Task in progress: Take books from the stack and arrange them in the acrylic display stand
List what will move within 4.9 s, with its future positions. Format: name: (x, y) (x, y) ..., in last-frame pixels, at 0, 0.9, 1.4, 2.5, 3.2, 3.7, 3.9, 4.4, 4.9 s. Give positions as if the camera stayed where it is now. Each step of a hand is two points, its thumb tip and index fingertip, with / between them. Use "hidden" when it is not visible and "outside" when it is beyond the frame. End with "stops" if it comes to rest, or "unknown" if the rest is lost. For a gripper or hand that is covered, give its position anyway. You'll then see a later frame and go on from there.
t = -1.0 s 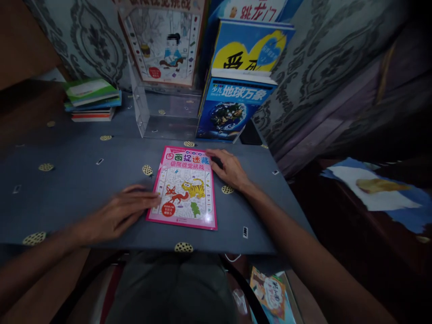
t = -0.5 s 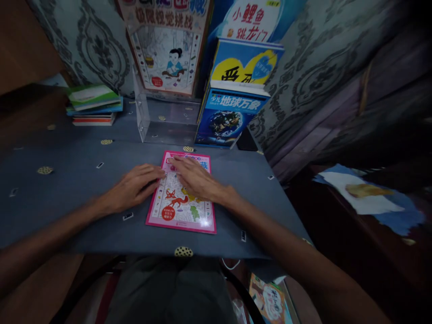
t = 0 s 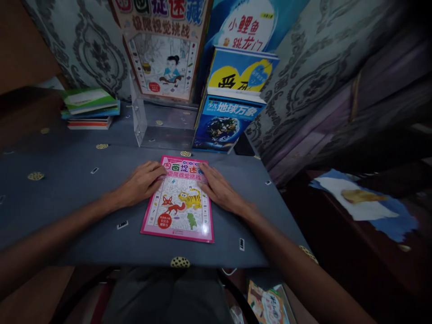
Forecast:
pink picture book with fox and tiger cover: (180, 196) (183, 183) (182, 182) (183, 181) (183, 177) (179, 179) (182, 181) (162, 190) (165, 195)
left hand: (162, 179)/(167, 177) (168, 164)/(173, 158) (169, 162)/(174, 156) (184, 162)/(187, 160) (196, 219)/(214, 215) (162, 171)/(167, 161) (161, 171)/(165, 160) (162, 166)/(167, 156) (163, 166)/(166, 160)
right hand: (196, 183)/(195, 164) (200, 166)/(194, 161) (189, 169)/(184, 160) (207, 166)/(201, 154) (204, 168)/(203, 151) (181, 192)/(175, 177) (191, 179)/(191, 166) (191, 200)/(185, 183) (196, 184)/(187, 177)

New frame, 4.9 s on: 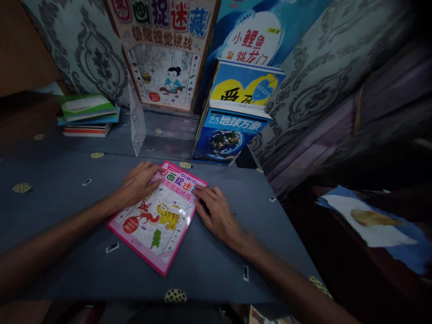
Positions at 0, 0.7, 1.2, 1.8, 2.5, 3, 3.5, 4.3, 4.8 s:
pink picture book with fox and tiger cover: (161, 212) (161, 213) (164, 213) (164, 212) (172, 168) (173, 176) (172, 182) (172, 176) (174, 171)
left hand: (161, 180)/(164, 173) (161, 177)/(166, 169) (161, 177)/(166, 171) (164, 184)/(168, 177) (155, 171)/(161, 163) (160, 188)/(165, 179) (160, 187)/(165, 182) (156, 181)/(156, 176) (154, 175)/(149, 167)
right hand: (195, 201)/(186, 193) (181, 201)/(187, 182) (178, 237)/(185, 202) (186, 222)/(200, 186) (195, 181)/(188, 177) (196, 192)/(190, 188) (197, 195)/(188, 191) (201, 190)/(192, 187) (200, 186)/(195, 183)

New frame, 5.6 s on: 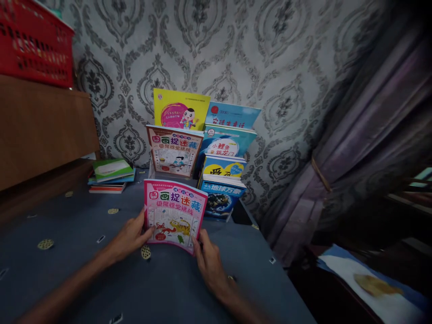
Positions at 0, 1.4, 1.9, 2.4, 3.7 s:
pink picture book with fox and tiger cover: (173, 217) (164, 205) (159, 191) (173, 179) (165, 166)
left hand: (155, 226)/(156, 215) (151, 216)/(150, 205) (155, 201)/(150, 193) (164, 185)/(161, 175) (165, 172)/(158, 165)
right hand: (194, 238)/(190, 240) (185, 223)/(181, 221) (183, 216)/(177, 208) (193, 201)/(189, 195) (194, 193)/(187, 182)

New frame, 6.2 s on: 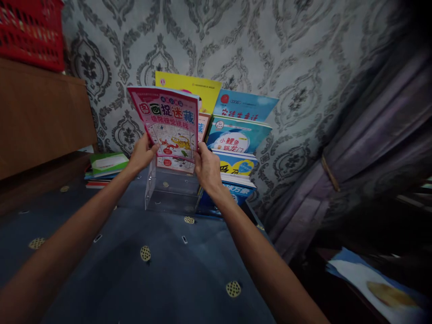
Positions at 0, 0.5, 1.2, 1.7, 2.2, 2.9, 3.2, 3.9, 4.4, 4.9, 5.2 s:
pink picture book with fox and tiger cover: (170, 129) (172, 127) (178, 145) (178, 143) (178, 143) (181, 143) (181, 143) (178, 145) stops
left hand: (160, 145)/(158, 134) (158, 144)/(154, 133) (158, 149)/(157, 144) (156, 139)/(156, 144) (157, 139)/(158, 143) (159, 139)/(158, 143) (158, 139)/(158, 143) (157, 137)/(161, 141) stops
right hand: (195, 153)/(191, 153) (197, 148)/(193, 146) (200, 153)/(198, 145) (194, 157)/(201, 143) (189, 160)/(193, 141) (187, 161)/(190, 145) (187, 159)/(189, 144) (197, 121)/(194, 115) (197, 114)/(197, 111) (196, 116)/(196, 117) (197, 119)/(196, 116)

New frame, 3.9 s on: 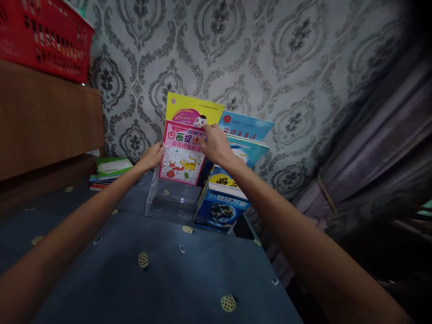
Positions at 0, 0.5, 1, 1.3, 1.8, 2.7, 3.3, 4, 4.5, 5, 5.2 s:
left hand: (164, 147)/(166, 151) (164, 148)/(168, 151) (165, 149)/(168, 152) (165, 151)/(167, 153) (166, 151)/(167, 153) (166, 156)/(165, 154) (166, 154)/(163, 156) stops
right hand: (202, 137)/(200, 131) (202, 130)/(202, 127) (202, 133)/(201, 132) (202, 135)/(201, 131) (204, 136)/(202, 131) (204, 142)/(200, 137) (207, 144)/(196, 130) (211, 138)/(204, 129) (213, 135)/(203, 132) stops

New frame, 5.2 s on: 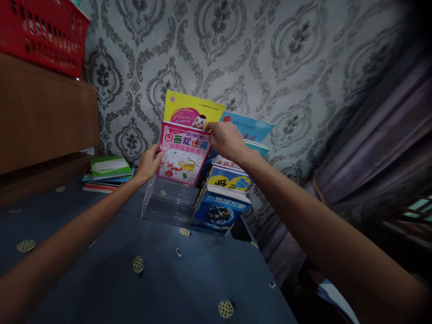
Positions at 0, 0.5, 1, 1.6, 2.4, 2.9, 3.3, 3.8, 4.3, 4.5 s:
left hand: (164, 152)/(163, 154) (162, 151)/(162, 152) (161, 152)/(162, 152) (161, 153)/(161, 154) (163, 166)/(161, 156) (221, 180)/(209, 162) (224, 173)/(208, 159) stops
right hand: (214, 136)/(204, 131) (214, 138)/(205, 131) (209, 135)/(201, 127) (211, 141)/(203, 129) (216, 179)/(209, 163) (253, 169)/(253, 165) (255, 168)/(245, 166) (253, 168)/(247, 164) (252, 170)/(244, 167) (251, 170)/(240, 173)

